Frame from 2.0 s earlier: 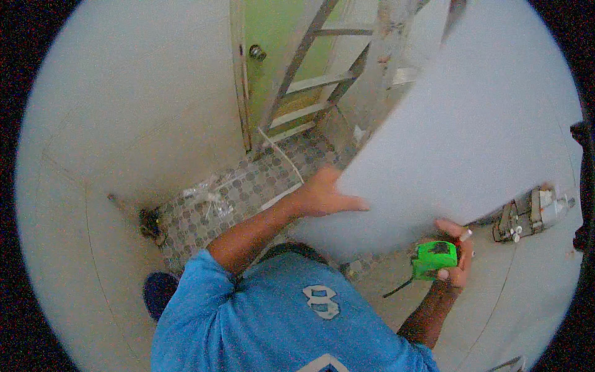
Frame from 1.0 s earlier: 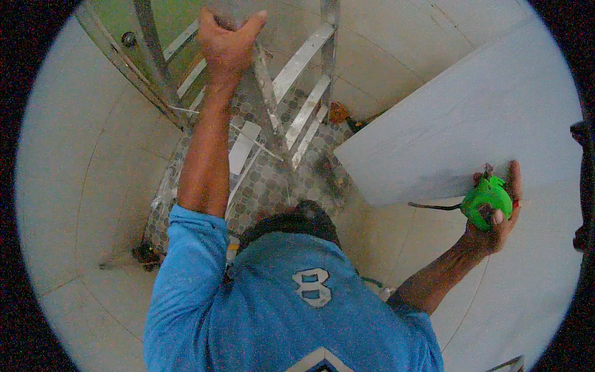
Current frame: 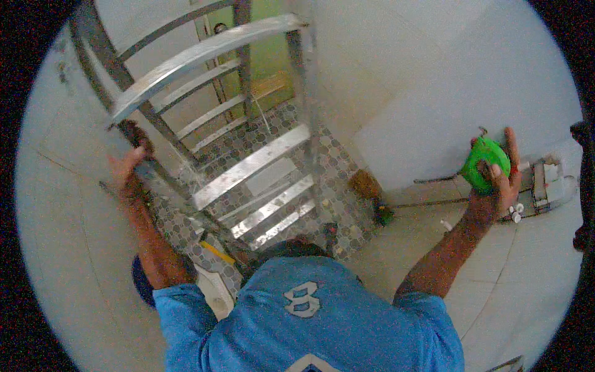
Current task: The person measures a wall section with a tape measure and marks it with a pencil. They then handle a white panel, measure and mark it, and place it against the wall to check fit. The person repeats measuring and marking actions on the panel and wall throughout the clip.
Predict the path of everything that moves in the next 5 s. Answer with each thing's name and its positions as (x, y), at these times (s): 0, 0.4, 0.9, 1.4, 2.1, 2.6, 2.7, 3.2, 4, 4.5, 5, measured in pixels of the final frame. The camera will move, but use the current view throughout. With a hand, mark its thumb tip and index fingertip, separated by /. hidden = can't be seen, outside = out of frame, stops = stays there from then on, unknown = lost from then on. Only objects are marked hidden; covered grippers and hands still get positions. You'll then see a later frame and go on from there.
long white wall panel: (474, 112) (466, 89) (474, 46) outside outside outside outside outside outside outside outside
green tape measure: (486, 165) (467, 121) (456, 90) (426, 32) outside outside outside outside outside outside outside
red pencil: (518, 169) (485, 121) (471, 88) (439, 31) hidden hidden hidden outside outside outside outside
aluminum stepladder: (218, 130) (245, 115) (242, 48) (242, 48) hidden hidden hidden hidden hidden hidden hidden
left hand: (142, 152)/(130, 141) (179, 132)/(163, 124) (272, 99)/(260, 88) (375, 85)/(362, 71) (384, 16)/outside outside outside outside outside stops
right hand: (493, 165)/(503, 132) (470, 120)/(476, 108) (457, 88)/(463, 76) (428, 28)/(430, 21) outside outside unknown

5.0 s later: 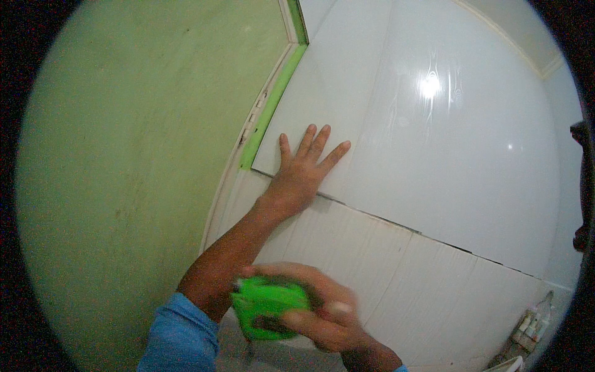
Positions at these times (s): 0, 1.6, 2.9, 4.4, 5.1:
long white wall panel: (335, 70) (73, 135) hidden hidden hidden
right hand: (281, 318)/(265, 273) outside unknown

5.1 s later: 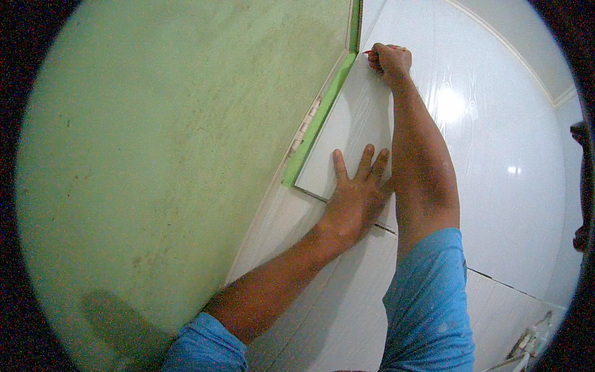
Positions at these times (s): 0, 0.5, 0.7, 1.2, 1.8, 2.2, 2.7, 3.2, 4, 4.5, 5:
long white wall panel: (383, 84) (381, 86) (380, 87) (382, 86) (386, 118) (430, 194) (457, 251) (439, 253) (457, 297) (464, 333) outside
red pencil: (372, 52) (371, 55) (370, 56) (433, 70) (440, 120) (463, 262) (452, 346) (473, 342) (479, 352) (494, 367) outside
left hand: (379, 196)/(395, 171) (377, 195)/(393, 171) (375, 193)/(392, 170) (364, 189)/(391, 168) (370, 224)/(404, 200) (379, 253)/(367, 214) (381, 314)/(372, 309) (361, 333)/(363, 322) (382, 345)/(377, 335) (388, 360)/(385, 350) outside
right hand: (372, 48)/(372, 53) (372, 53)/(373, 56) (369, 53)/(371, 56) (424, 75)/(427, 82) (419, 116)/(420, 124) (448, 244)/(448, 253) (437, 331)/(439, 335) (459, 330)/(455, 328) (467, 344)/(465, 343) (481, 361)/(481, 360) outside/(493, 357)

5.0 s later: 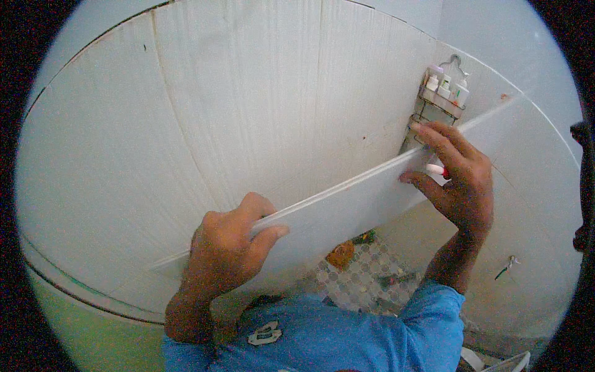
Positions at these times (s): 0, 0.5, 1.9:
long white wall panel: (372, 200) (312, 219) (197, 165)
red pencil: (441, 171) (408, 205) (287, 216)
left hand: (280, 228)/(264, 216) (272, 223)/(239, 187) (225, 251)/(216, 252)
right hand: (413, 175)/(422, 142) (378, 216)/(395, 199) (271, 226)/(286, 225)

